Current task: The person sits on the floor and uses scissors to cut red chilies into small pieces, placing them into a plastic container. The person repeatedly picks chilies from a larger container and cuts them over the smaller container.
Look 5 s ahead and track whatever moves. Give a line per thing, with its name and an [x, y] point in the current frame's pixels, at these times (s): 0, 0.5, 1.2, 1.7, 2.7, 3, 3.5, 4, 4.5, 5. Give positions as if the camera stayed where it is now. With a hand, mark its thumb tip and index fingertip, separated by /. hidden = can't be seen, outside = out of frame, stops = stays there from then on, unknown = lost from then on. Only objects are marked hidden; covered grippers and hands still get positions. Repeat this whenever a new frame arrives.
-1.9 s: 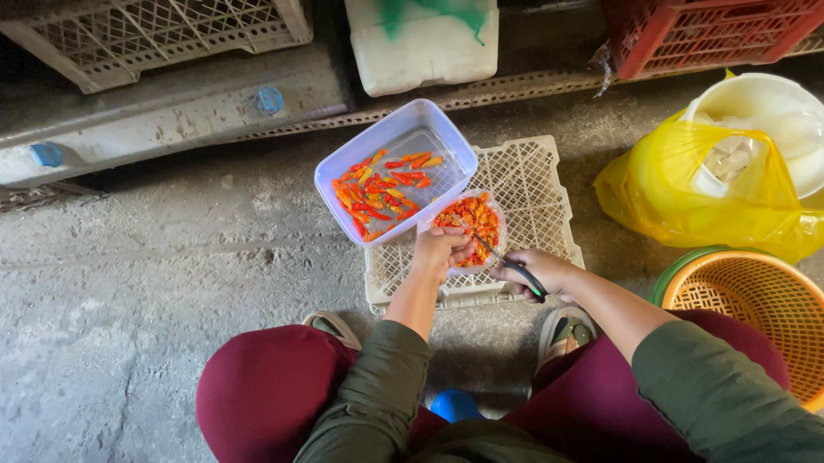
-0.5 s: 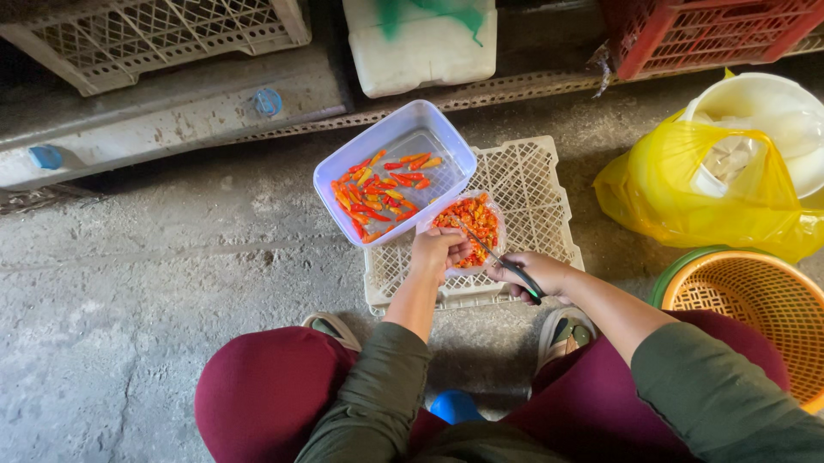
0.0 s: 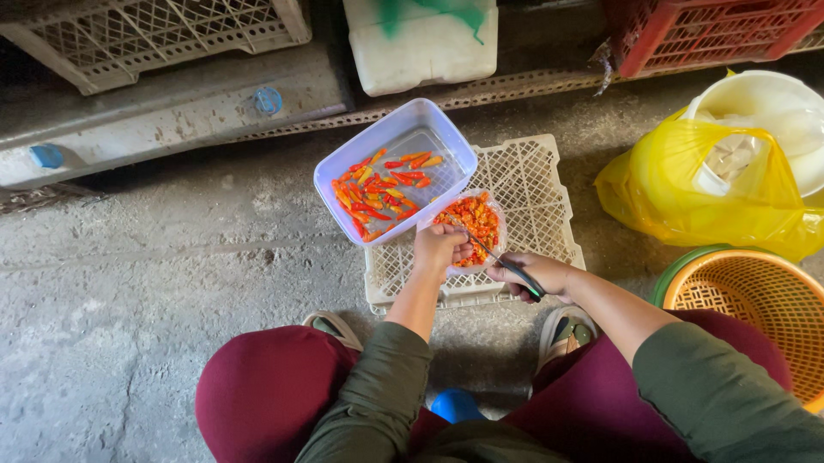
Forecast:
black-handled scissors: [500, 260] [502, 251] [509, 256] [510, 256] [504, 246] [508, 247] [516, 256] [511, 254] [501, 258] [499, 258]
bunch of red and yellow chilies: hidden hidden [395, 181] [379, 180] [439, 196] [440, 206] [454, 226] [462, 233] stops
left hand: [464, 234]/[461, 233] [430, 202]/[425, 202] [406, 184]/[407, 178] [391, 175]/[388, 173] [430, 185]/[434, 184] [430, 194]/[433, 189] [452, 210]/[457, 212] [472, 228]/[469, 222] [466, 233]/[466, 231] [465, 233]/[466, 231]

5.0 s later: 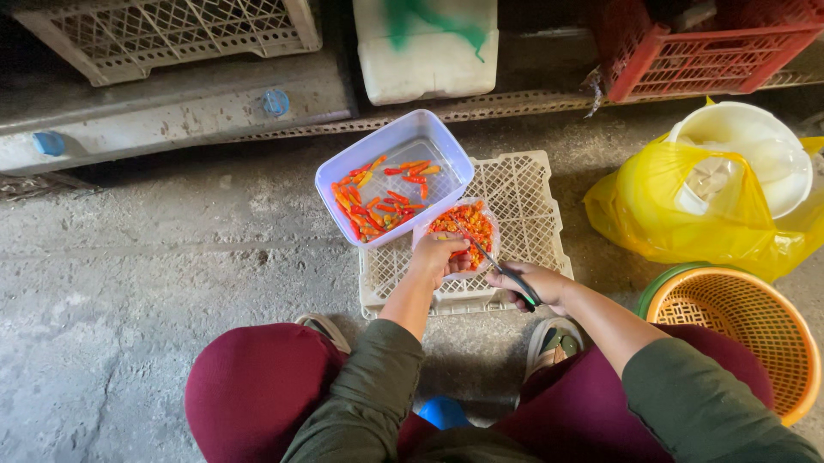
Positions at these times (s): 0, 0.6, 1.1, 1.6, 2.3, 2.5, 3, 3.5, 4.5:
bunch of red and yellow chilies: [457, 246] [453, 245] [450, 245] [451, 245] [449, 244] [449, 244] [442, 236] [446, 239] [439, 237]
left hand: [463, 243]/[464, 240] [461, 242]/[460, 240] [458, 240]/[458, 239] [462, 241]/[461, 240] [457, 239]/[456, 237] [458, 239]/[456, 238] [446, 236]/[445, 226] [458, 237]/[455, 235] [450, 234]/[445, 230]

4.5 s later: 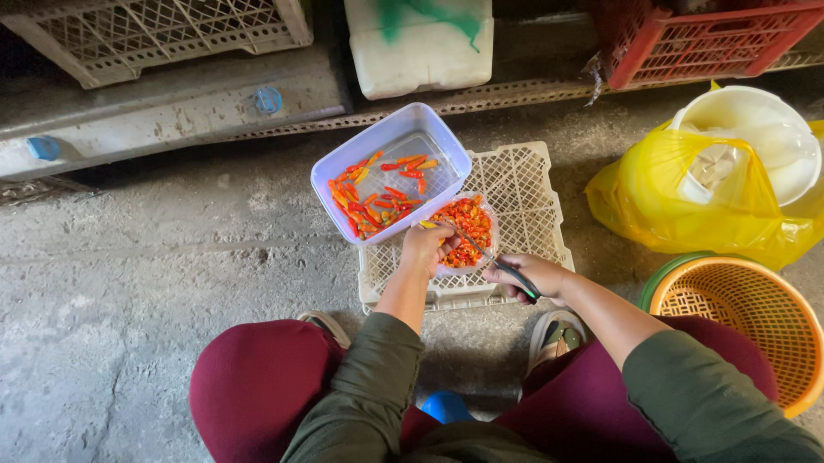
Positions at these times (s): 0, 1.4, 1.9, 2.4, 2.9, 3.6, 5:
bunch of red and yellow chilies: [439, 231] [461, 233] stops

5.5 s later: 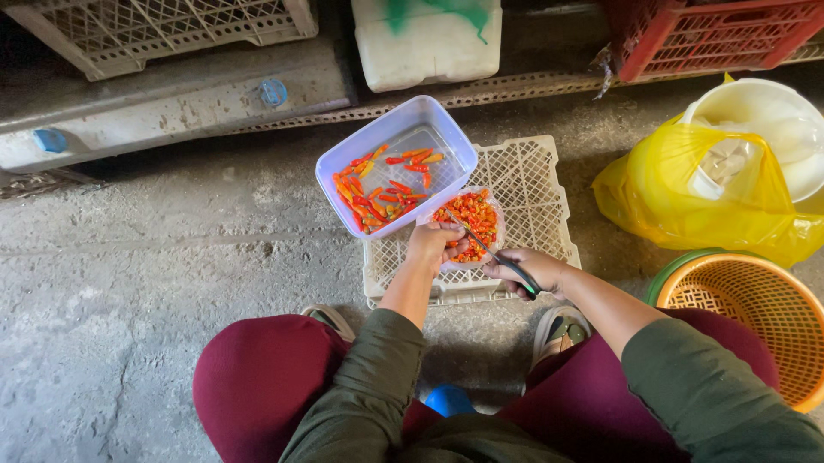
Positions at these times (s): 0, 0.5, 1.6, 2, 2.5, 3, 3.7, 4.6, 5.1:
bunch of red and orange chilies: hidden hidden hidden hidden hidden hidden hidden [352, 171] [387, 161]
left hand: [458, 231]/[457, 229] [447, 226]/[450, 217] [460, 229]/[450, 224] [457, 227]/[448, 224] [457, 230]/[451, 226] [455, 229]/[445, 224] [454, 227]/[444, 224] [374, 175]/[353, 165] [411, 161]/[399, 154]
right hand: [484, 268]/[490, 273] [485, 263]/[493, 269] [484, 265]/[491, 271] [486, 265]/[491, 271] [484, 268]/[494, 275] [485, 268]/[490, 271] [486, 265]/[491, 274] [489, 273]/[504, 279] [501, 270]/[513, 275]

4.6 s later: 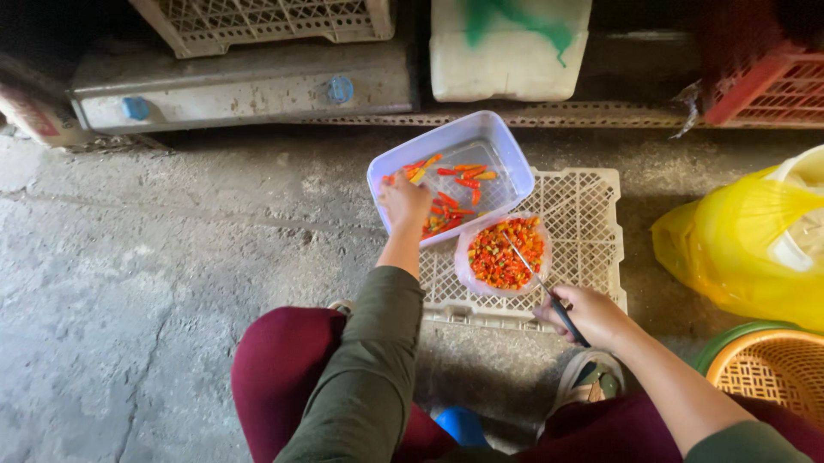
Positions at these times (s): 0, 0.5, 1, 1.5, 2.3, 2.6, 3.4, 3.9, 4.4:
black-handled scissors: [546, 291] [559, 290] [553, 289] [557, 292] [597, 295] [601, 304] [539, 309] [574, 217] [561, 202]
bunch of red and orange chilies: [402, 179] [437, 172] [463, 181] [435, 163] [422, 157] [403, 162] [467, 252] [470, 271] [470, 274]
left hand: [423, 186]/[403, 172] [463, 175]/[451, 166] [475, 198]/[486, 182] [445, 173]/[444, 165] [427, 136]/[426, 125] [407, 142]/[407, 139] [466, 235]/[474, 233] [472, 258]/[476, 258] [471, 262]/[473, 260]
right hand: [533, 312]/[548, 320] [546, 311]/[558, 317] [542, 312]/[554, 313] [545, 315]/[557, 316] [570, 301]/[576, 303] [573, 309]/[577, 313] [524, 321]/[528, 322] [555, 242]/[569, 229] [543, 224]/[559, 209]

